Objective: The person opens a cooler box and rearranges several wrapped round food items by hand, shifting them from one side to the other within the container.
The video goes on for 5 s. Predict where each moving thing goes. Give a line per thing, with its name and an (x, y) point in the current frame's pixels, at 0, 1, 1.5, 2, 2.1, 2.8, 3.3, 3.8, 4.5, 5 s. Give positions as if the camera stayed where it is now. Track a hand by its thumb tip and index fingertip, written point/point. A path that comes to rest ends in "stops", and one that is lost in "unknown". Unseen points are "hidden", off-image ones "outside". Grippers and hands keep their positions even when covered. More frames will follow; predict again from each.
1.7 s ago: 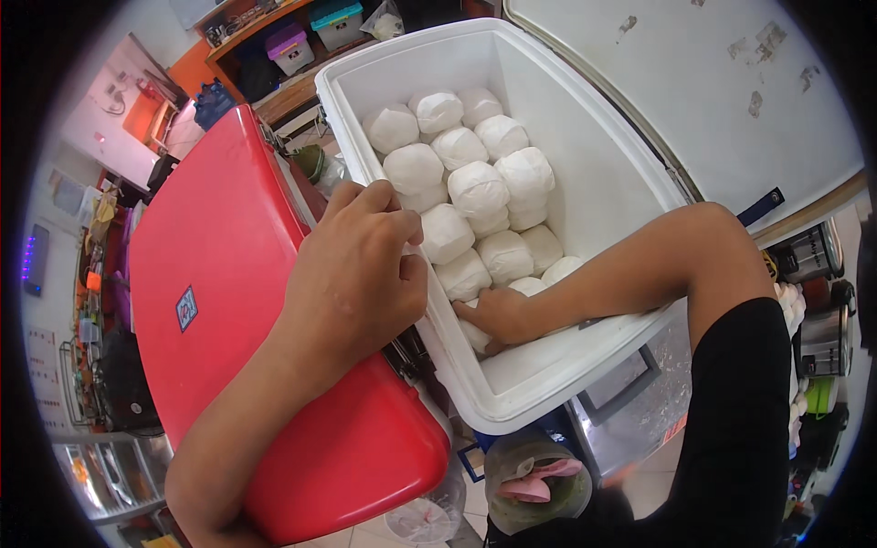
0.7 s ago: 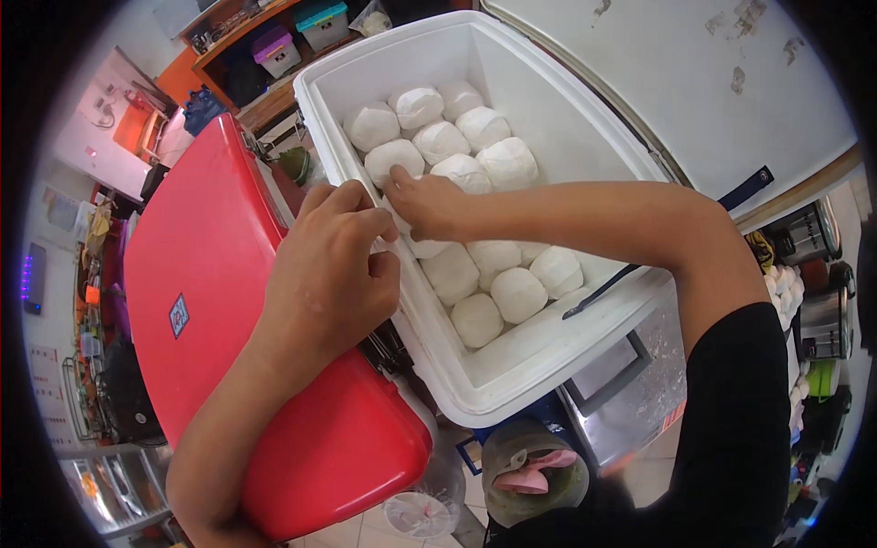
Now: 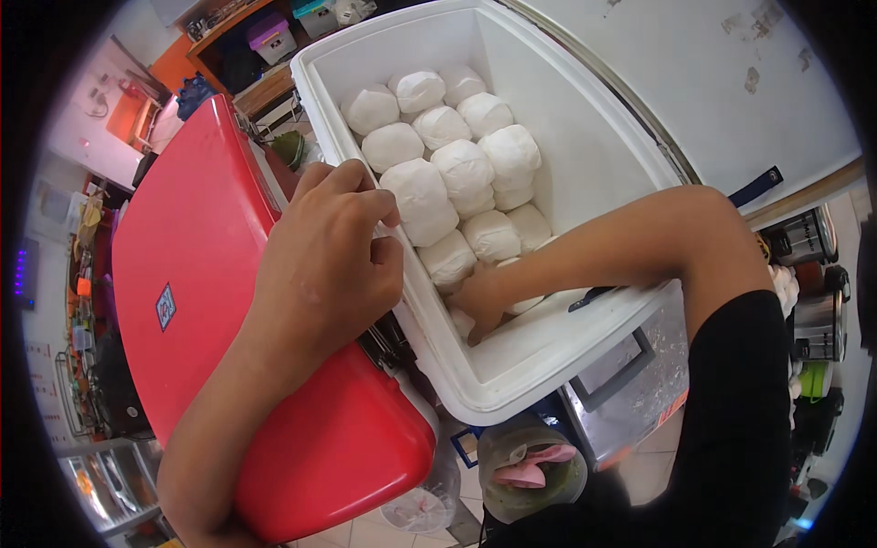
white paper-wrapped ball: (462, 319) (475, 313) (391, 126) stops
white paper-wrapped ball: (447, 258) (447, 258) (447, 258) (447, 258) (447, 258) (445, 260) (442, 265) (467, 250) (452, 86) (467, 76)
right hand: (477, 348)/(454, 313) (498, 316)/(463, 304) (377, 129)/(396, 125) (396, 165)/(360, 129) (381, 158)/(358, 122) (483, 292)/(430, 270) (473, 279)/(421, 253) (498, 272)/(441, 223) (462, 94)/(432, 64) (476, 202)/(469, 183)

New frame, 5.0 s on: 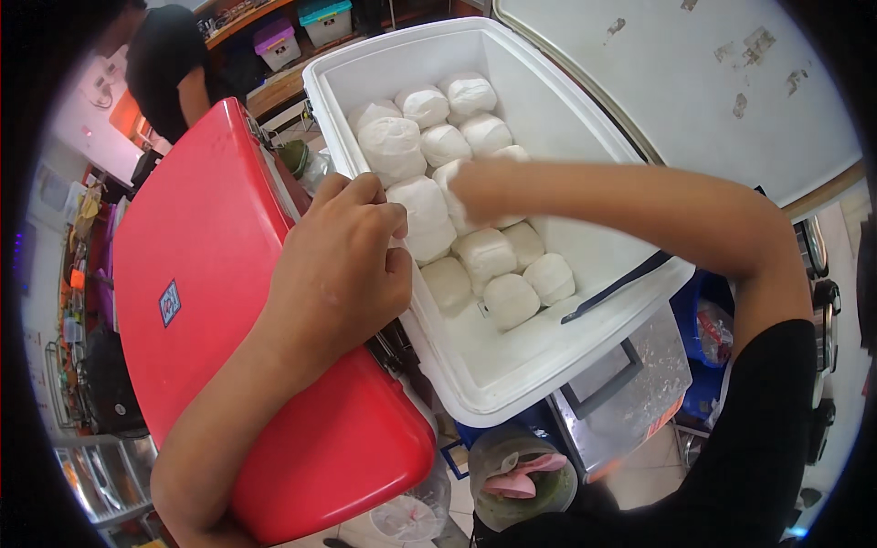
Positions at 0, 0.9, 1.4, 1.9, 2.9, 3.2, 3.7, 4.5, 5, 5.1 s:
white paper-wrapped ball: (485, 255) (486, 187) (441, 119) (454, 128) stops
white paper-wrapped ball: (510, 300) (510, 300) (510, 300) (510, 300) hidden hidden hidden (496, 92) (484, 92) (487, 100)
left hand: (376, 252)/(392, 236) (388, 250)/(402, 232) (382, 252)/(397, 238) (361, 241)/(380, 228) (407, 220)/(400, 209) (423, 220)/(415, 199) (433, 213)/(428, 198) (452, 220)/(444, 197) (406, 224)/(405, 215) (413, 229)/(412, 222)
right hand: (480, 216)/(474, 197) (499, 221)/(461, 182) (422, 153)/(426, 107) (443, 203)/(443, 165) (518, 291)/(489, 268) (517, 276)/(488, 255) (505, 255)/(474, 233) (498, 63)/(495, 69) (517, 122)/(487, 67) (521, 128)/(487, 76)

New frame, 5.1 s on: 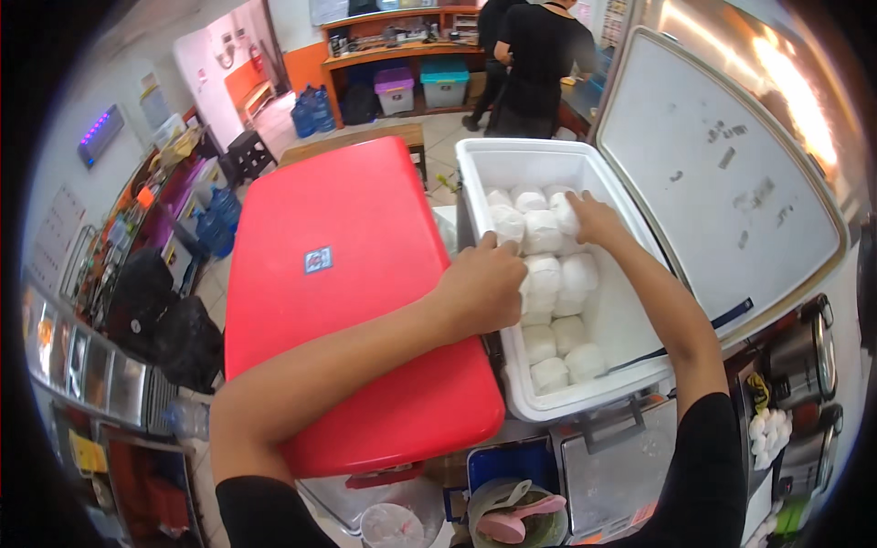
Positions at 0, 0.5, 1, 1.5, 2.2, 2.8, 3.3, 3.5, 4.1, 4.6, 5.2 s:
white paper-wrapped ball: (585, 362) (585, 362) (585, 362) (585, 362) (571, 289) (574, 267) (570, 260) (569, 260) (586, 260) stops
white paper-wrapped ball: (539, 342) (539, 342) (539, 342) (539, 342) (539, 342) (539, 342) (539, 342) (539, 342) (539, 342) (527, 340) (540, 308)
left hand: (504, 291)/(503, 287) (501, 298)/(499, 293) (499, 296)/(497, 291) (498, 296)/(493, 294) (497, 297)/(499, 292) (493, 296)/(497, 291) stops
right hand: (585, 243)/(569, 195) (587, 249)/(564, 216) (580, 242)/(567, 218) (560, 379)/(566, 353) (583, 331)/(571, 299) (586, 291)/(573, 251) (574, 280)/(565, 237) (576, 273)/(566, 246) (539, 359)/(529, 336) (525, 377)/(513, 335) (535, 343)/(523, 298)

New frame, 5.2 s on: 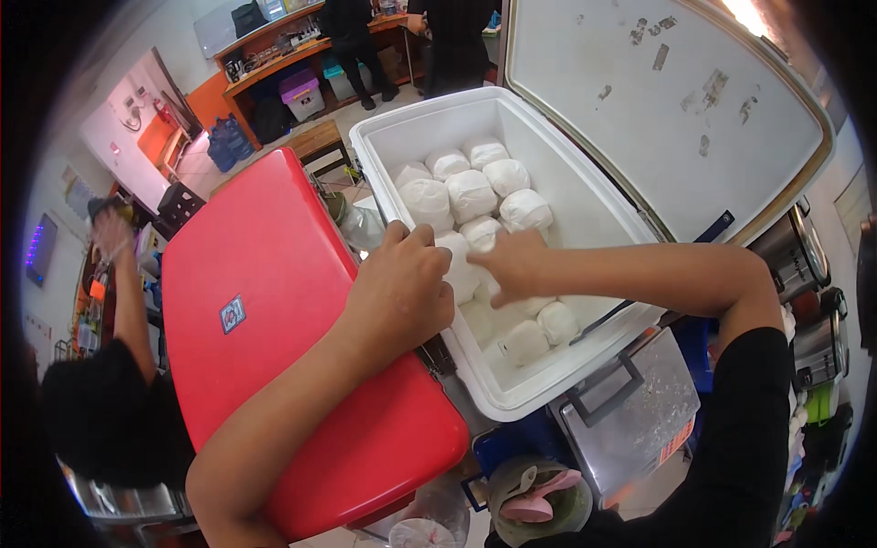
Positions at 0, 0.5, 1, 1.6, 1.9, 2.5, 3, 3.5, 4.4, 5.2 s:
white paper-wrapped ball: (493, 274) (474, 229) (472, 216) (473, 211) (473, 215) (482, 218) stops
white paper-wrapped ball: (523, 342) (523, 342) (523, 342) (523, 342) (523, 342) (523, 347) (488, 283) (450, 239) stops
right hand: (500, 312)/(474, 267) (479, 255)/(464, 223) (471, 243)/(458, 205) (471, 237)/(452, 207) (479, 252)/(460, 227) (516, 377)/(499, 334) (485, 305)/(483, 285) (435, 255)/(441, 218) (443, 266)/(414, 240) (485, 356)/(446, 318)

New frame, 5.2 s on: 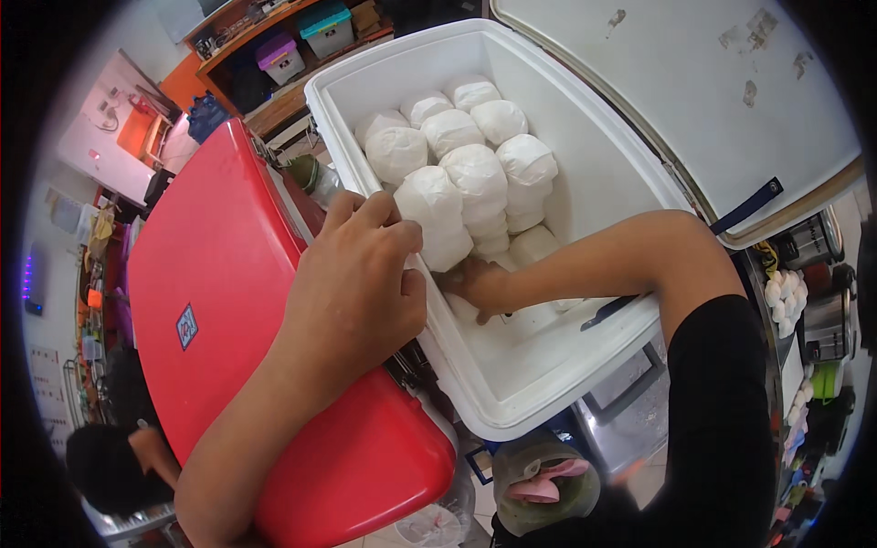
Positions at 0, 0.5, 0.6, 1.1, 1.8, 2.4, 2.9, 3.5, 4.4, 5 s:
white paper-wrapped ball: (462, 299) (505, 244) (470, 158) (367, 115) stops
white paper-wrapped ball: (568, 290) (568, 290) (568, 290) (568, 290) (568, 290) (550, 295) (543, 294) (507, 244) (419, 84) (418, 86)
grey and white cooler lid: (699, 89) (699, 89) (699, 89) (699, 89) (699, 89) (699, 89) (699, 89) (699, 89) (699, 89) (728, 54)
left hand: (395, 271)/(402, 255) (394, 271)/(407, 250) (398, 269)/(411, 249) (394, 275)/(408, 253) (396, 268)/(408, 248) (400, 267)/(409, 251) (399, 263)/(403, 228) (393, 239)/(405, 185) (578, 91)/outside unknown
right hand: (484, 322)/(440, 282) (522, 269)/(483, 226) (487, 197)/(451, 148) (348, 119)/(381, 107) (551, 298)/(546, 268) (545, 321)/(522, 287) (569, 293)/(536, 300) (505, 238)/(486, 228) (425, 81)/(431, 84) (434, 82)/(434, 79)

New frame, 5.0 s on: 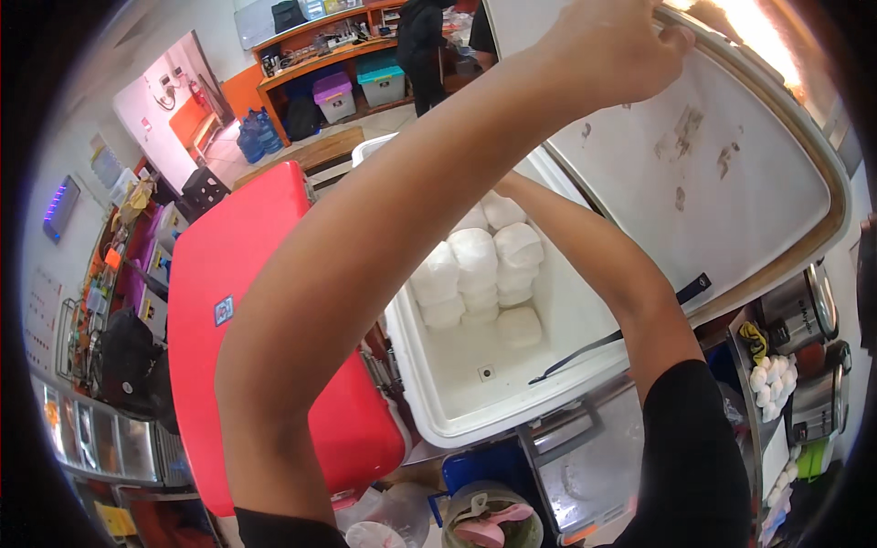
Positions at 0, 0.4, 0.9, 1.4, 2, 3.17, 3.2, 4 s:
white paper-wrapped ball: (440, 171) (438, 173) (436, 176) (436, 176) (436, 176) (451, 177) (443, 180) (371, 276)
white paper-wrapped ball: (518, 327) (518, 327) (518, 327) (514, 323) (518, 295) (482, 172) stops
grey and white cooler lid: (671, 158) (683, 165) (663, 119) stops
left hand: (678, 30)/outside (707, 82)/(675, 30) (662, 122)/(648, 96) (386, 284)/(402, 268) (386, 285)/(400, 275) (393, 282)/(409, 273) (389, 284)/(405, 275) (369, 281)/(386, 271)
right hand: (456, 165)/(457, 162) (507, 259)/(509, 254) (527, 355)/(505, 316) (542, 343)/(497, 327) (548, 308)/(509, 282) (443, 174)/(449, 166) (437, 177)/(444, 169) (485, 426)/(442, 388)

